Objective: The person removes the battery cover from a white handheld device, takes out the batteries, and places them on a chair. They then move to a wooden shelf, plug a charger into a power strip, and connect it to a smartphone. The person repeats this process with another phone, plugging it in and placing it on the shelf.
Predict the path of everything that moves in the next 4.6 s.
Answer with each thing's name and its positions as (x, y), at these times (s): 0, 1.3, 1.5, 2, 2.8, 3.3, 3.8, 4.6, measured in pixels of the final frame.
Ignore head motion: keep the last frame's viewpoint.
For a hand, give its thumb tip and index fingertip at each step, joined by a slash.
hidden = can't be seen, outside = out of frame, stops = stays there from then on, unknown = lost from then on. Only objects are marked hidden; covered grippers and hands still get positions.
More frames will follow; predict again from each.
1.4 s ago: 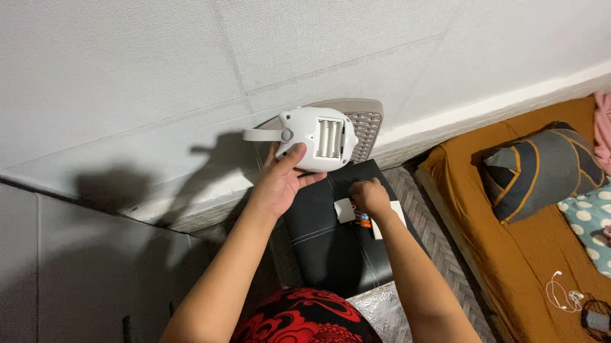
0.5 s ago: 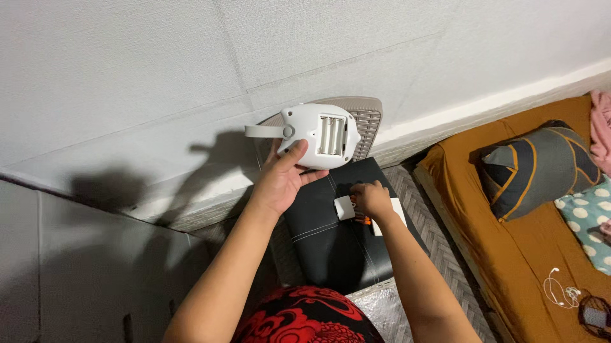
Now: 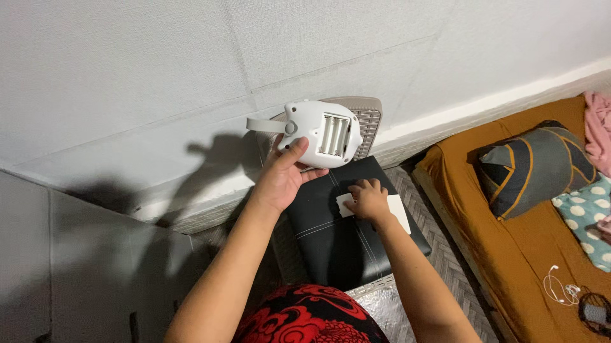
white owl-shaped device with grey strap: (322, 134) (316, 135) (309, 139) (305, 143) (314, 141) stops
white battery cover: (345, 205) (345, 201) (350, 185) (356, 146) (307, 159) (310, 162) (308, 165) (306, 166)
left hand: (302, 140)/(302, 124) (294, 140)/(300, 126) (282, 134)/(299, 130) (281, 123)/(293, 120) (293, 130)/(304, 128) (296, 132)/(307, 128) stops
right hand: (347, 205)/(351, 190) (341, 213)/(359, 194) (348, 198)/(363, 176) (357, 168)/(379, 128) (329, 183)/(331, 136) (327, 185)/(325, 142) (333, 178)/(321, 148) (328, 173)/(332, 136)

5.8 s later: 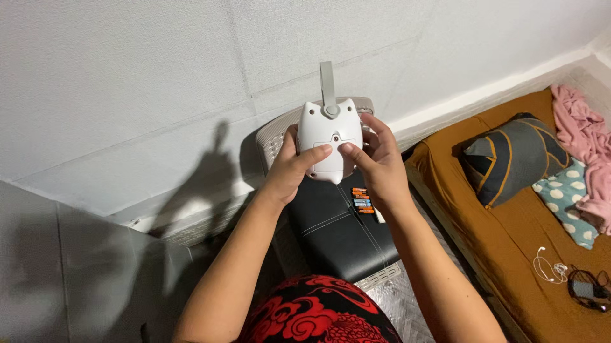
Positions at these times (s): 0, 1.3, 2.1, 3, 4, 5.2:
white owl-shaped device with grey strap: (330, 141) (325, 136) (319, 128) stops
white battery cover: (333, 155) (330, 148) stops
thin black screwdriver: hidden hidden (366, 142) (356, 147) stops
left hand: (325, 147)/(314, 126) (327, 148)/(306, 124) (325, 142)/(302, 115) stops
right hand: (345, 145)/(361, 114) (353, 221)/(359, 215) (373, 153)/(376, 139) (363, 156)/(365, 145) (360, 154)/(365, 152) (357, 160)/(362, 148)

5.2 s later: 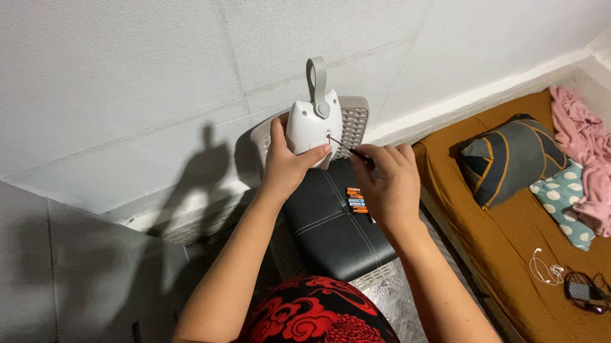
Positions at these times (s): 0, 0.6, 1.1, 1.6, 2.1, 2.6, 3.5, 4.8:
white owl-shaped device with grey strap: (315, 131) (318, 131) (310, 140) (318, 162) (317, 168) (323, 175) (332, 199) (333, 193)
white battery cover: (322, 148) (325, 149) (317, 149) (322, 167) (322, 174) (328, 180) (336, 203) hidden
thin black screwdriver: (352, 151) (352, 151) (354, 193) (356, 217) (355, 223) (364, 233) stops
left hand: (327, 147)/(297, 115) (331, 149)/(301, 115) (312, 146)/(290, 134) (318, 162)/(302, 153) (320, 168)/(303, 159) (324, 174)/(308, 166) (336, 201)/(321, 199) (335, 198)/(318, 183)
right hand: (353, 160)/(358, 149) (359, 152)/(364, 156) (378, 164)/(382, 161) (360, 220)/(362, 217) (360, 227)/(362, 223) (361, 190)/(361, 186) (343, 205)/(351, 189) (355, 196)/(347, 191)

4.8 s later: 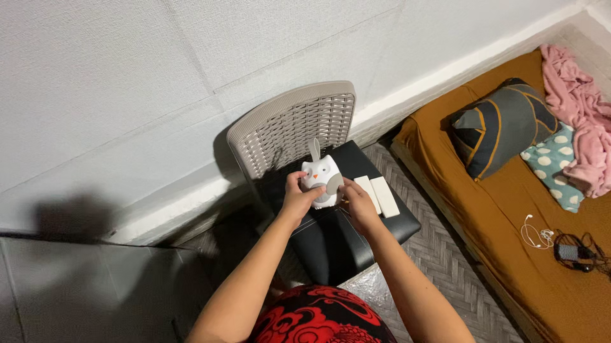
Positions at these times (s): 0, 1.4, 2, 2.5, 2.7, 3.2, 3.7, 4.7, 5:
white owl-shaped device with grey strap: (322, 182) (327, 193) (342, 200) stops
small white remote control: (385, 196) (385, 196) (385, 196) (393, 203) (397, 205) stops
left hand: (323, 189)/(304, 174) (316, 194)/(301, 177) (312, 183)/(300, 164) (329, 186)/(317, 166) (333, 190)/(322, 169) (341, 189)/(331, 169) (346, 189)/(336, 168) (343, 187)/(331, 169) (340, 186)/(327, 168)
right hand: (343, 187)/(335, 180) (343, 191)/(349, 184) (389, 208)/(389, 201) (392, 226)/(397, 213) (398, 223)/(405, 212) (413, 219)/(414, 217) (392, 222)/(396, 214) (379, 214)/(380, 206) (381, 213)/(385, 203)

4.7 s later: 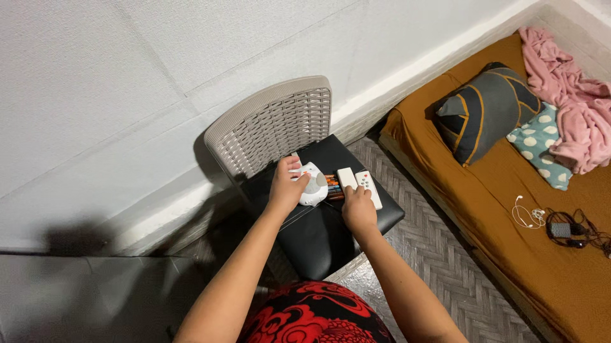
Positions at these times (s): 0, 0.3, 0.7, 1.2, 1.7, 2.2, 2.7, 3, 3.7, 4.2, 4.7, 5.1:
left hand: (309, 176)/(297, 159) (306, 175)/(293, 159) (304, 176)/(292, 160) (300, 177)/(289, 160) (301, 173)/(291, 153) (325, 177)/(320, 145) (398, 210)/(393, 167) (464, 248)/(461, 207) outside outside outside outside
right hand: (349, 202)/(350, 193) (351, 200)/(355, 190) (356, 200)/(357, 191) (358, 199)/(359, 191) (343, 185)/(349, 172) (343, 188)/(369, 163) (409, 220)/(457, 196) (483, 263)/(542, 248) outside outside outside outside

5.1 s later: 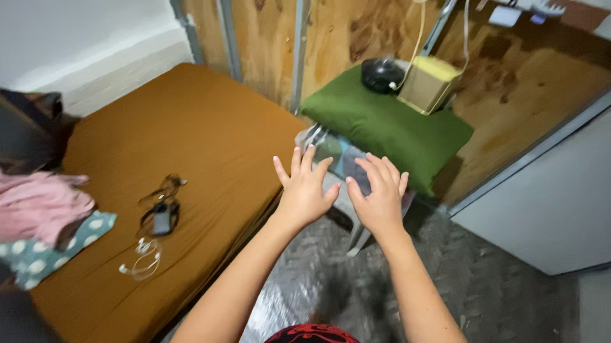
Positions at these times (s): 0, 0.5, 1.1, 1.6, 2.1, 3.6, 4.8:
left hand: (337, 189)/(329, 161) (379, 134)/(373, 107) (394, 86)/(390, 59) (405, 82)/(406, 53) (432, 72)/(437, 39) outside outside
right hand: (349, 183)/(358, 163) (387, 130)/(396, 112) (401, 81)/(411, 64) (414, 72)/(428, 54) (441, 63)/(455, 44) outside unknown

